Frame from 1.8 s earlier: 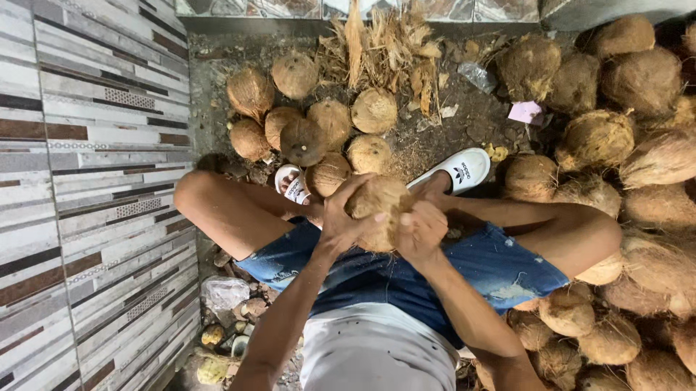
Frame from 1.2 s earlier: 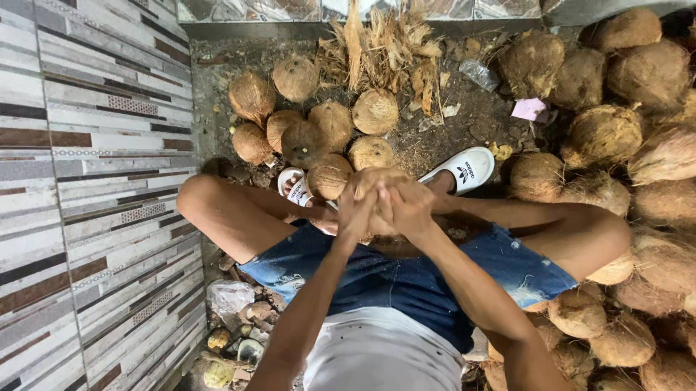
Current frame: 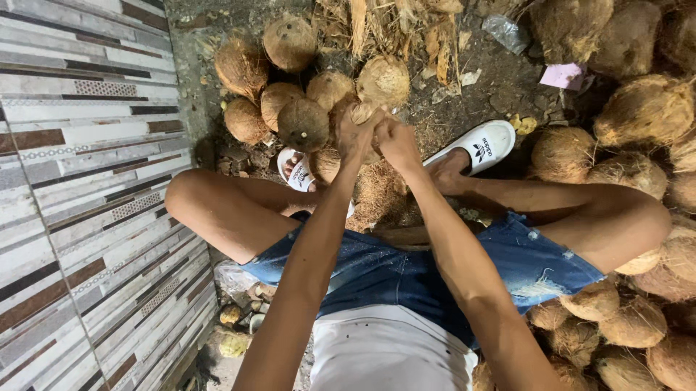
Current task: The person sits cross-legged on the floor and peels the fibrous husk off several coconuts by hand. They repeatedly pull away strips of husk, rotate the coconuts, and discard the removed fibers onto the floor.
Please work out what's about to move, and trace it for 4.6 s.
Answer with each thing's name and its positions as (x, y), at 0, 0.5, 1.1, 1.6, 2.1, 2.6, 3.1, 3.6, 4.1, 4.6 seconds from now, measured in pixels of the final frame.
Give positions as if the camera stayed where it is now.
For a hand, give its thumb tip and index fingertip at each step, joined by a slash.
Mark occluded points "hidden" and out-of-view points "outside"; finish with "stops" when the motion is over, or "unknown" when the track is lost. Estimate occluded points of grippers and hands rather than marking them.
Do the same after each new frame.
left hand: (390, 112)/(360, 106) (385, 114)/(372, 120) (378, 108)/(364, 111) (374, 111)/(359, 108) (380, 115)/(349, 109) (376, 113)/(343, 109) (369, 113)/(354, 112) (375, 113)/(332, 104) (386, 128)/(334, 114) (384, 119)/(335, 113)
right hand: (374, 134)/(375, 150) (374, 126)/(374, 139) (368, 146)/(370, 160) (376, 136)/(373, 132) (371, 149)/(368, 165) (371, 146)/(367, 152) (364, 159)/(362, 163) (372, 166)/(374, 170) (366, 169)/(378, 188) (392, 192)/(404, 203)

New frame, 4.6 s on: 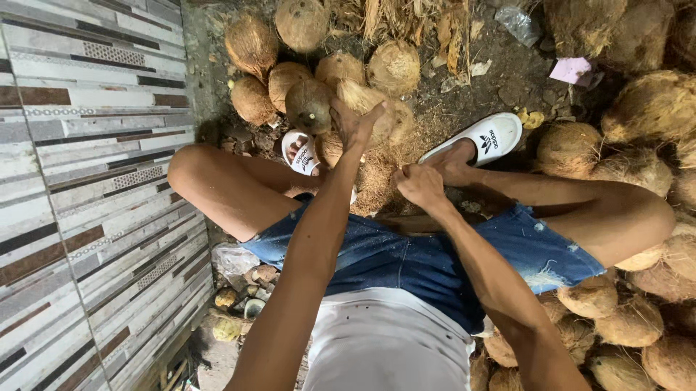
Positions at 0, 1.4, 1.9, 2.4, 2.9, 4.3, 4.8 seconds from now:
tan coconut with pointed husk tuft: (362, 112) (358, 115) (355, 113) (356, 107) (353, 95) (352, 107) (353, 97)
round dark brown coconut: (309, 105) (308, 113) (307, 121) (287, 135) stops
strip of coconut husk: hidden (395, 158) (386, 146) (380, 143) (405, 171) outside outside
left hand: (389, 104)/(340, 97) (385, 108)/(341, 94) (384, 106)/(324, 87) (389, 107)/(333, 87) (380, 100)/(325, 70) (384, 113)/(333, 93) (388, 105)/(334, 74)
right hand: (393, 179)/(404, 192) (388, 173)/(382, 170) (384, 163)/(376, 153) (374, 152)/(378, 167) (398, 168)/(396, 175) outside (373, 49)/(403, 3)

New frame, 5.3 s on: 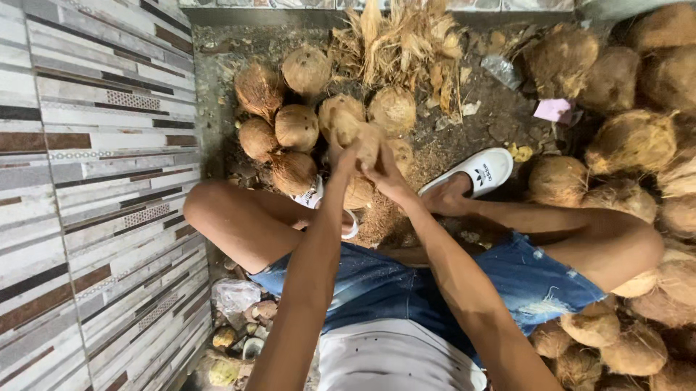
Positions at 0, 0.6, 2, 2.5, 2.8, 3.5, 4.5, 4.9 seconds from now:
tan coconut with pointed husk tuft: (357, 144) (377, 165) (394, 163) (394, 166) (395, 165) (385, 167) stops
left hand: (367, 132)/(335, 124) (384, 151)/(371, 137) (409, 175)/(385, 141) (409, 177)/(386, 142) (407, 176)/(386, 142) (402, 171)/(390, 142) (387, 163)/(380, 140) (386, 164)/(381, 142)
right hand: (356, 166)/(377, 138) (385, 167)/(403, 156) (408, 144)/(412, 139) (404, 156)/(409, 144) (401, 160)/(403, 150) (387, 157)/(396, 153) (388, 153)/(394, 161) (391, 158)/(392, 178)

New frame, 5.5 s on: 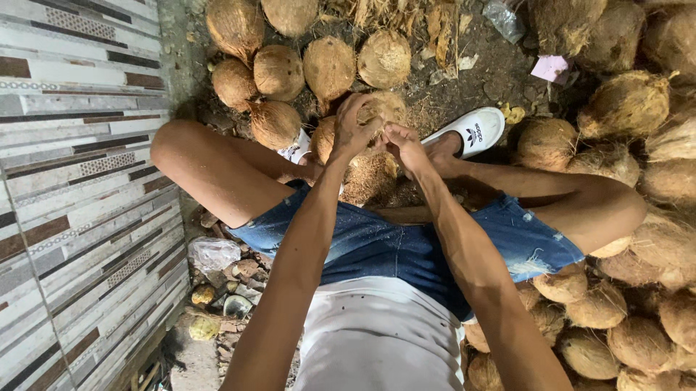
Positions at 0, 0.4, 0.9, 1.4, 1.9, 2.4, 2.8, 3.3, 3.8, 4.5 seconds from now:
tan coconut with pointed husk tuft: (372, 123) (370, 120) (364, 119) (363, 121) (363, 117) (359, 115) (366, 112) (363, 116) (360, 126) (365, 110)
strip of coconut husk: hidden hidden (376, 125) (376, 118) (382, 153) (396, 118) (413, 78) outside outside hidden
left hand: (385, 123)/(374, 103) (388, 128)/(366, 97) (383, 109)/(367, 93) (378, 124)/(359, 96) (365, 95)/(344, 85) (376, 105)/(348, 84) (376, 111)/(353, 96) (380, 123)/(351, 106) (376, 132)/(347, 109) (380, 103)/(355, 95)
right hand: (383, 124)/(382, 140) (380, 107)/(378, 131) (376, 134)/(377, 142) (366, 125)/(373, 139) (371, 167)/(375, 171) (392, 122)/(393, 110) (420, 83)/(425, 54) outside outside (349, 149)/(395, 94)

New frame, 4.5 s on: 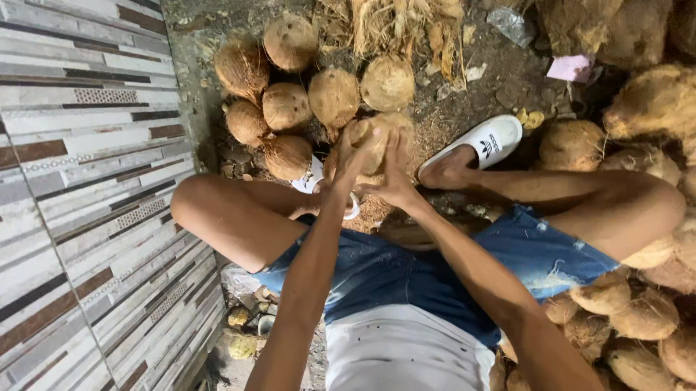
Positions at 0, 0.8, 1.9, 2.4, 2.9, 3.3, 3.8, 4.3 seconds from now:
tan coconut with pointed husk tuft: (367, 149) (389, 159) (382, 152) stops
left hand: (381, 140)/(357, 131) (403, 179)/(378, 136) (402, 161)/(372, 130) (400, 163)/(372, 130) (403, 165)/(373, 129) (397, 170)/(375, 134) (403, 165)/(372, 131) (403, 165)/(374, 129)
right hand: (353, 192)/(394, 131) (381, 197)/(399, 142) (379, 131)/(382, 124) (373, 132)/(381, 126) (377, 131)/(386, 125) (370, 135)/(382, 128) (374, 131)/(381, 127) (375, 128)/(378, 125)

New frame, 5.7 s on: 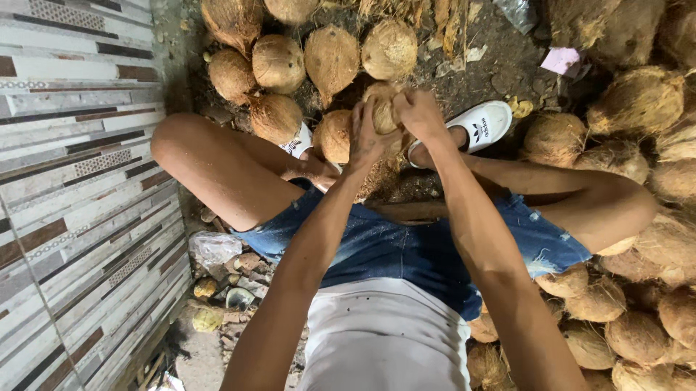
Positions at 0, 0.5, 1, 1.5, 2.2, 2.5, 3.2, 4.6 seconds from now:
tan coconut with pointed husk tuft: (381, 119) (374, 125) (373, 128) (373, 132) (376, 122) (372, 123) (356, 114) (360, 118)
strip of coconut husk: hidden hidden hidden hidden hidden (388, 126) (392, 118) outside
left hand: (411, 134)/(375, 95) (391, 152)/(372, 98) (389, 148)/(378, 98) (392, 159)/(385, 104) (397, 149)/(361, 93) (378, 137)/(375, 94) (390, 113)/(347, 88) (381, 117)/(342, 106)
right hand: (392, 101)/(396, 127) (383, 119)/(381, 130) (382, 118)/(385, 135) (380, 130)/(382, 147) (383, 108)/(381, 124) (388, 116)/(385, 131) (397, 125)/(392, 133) outside

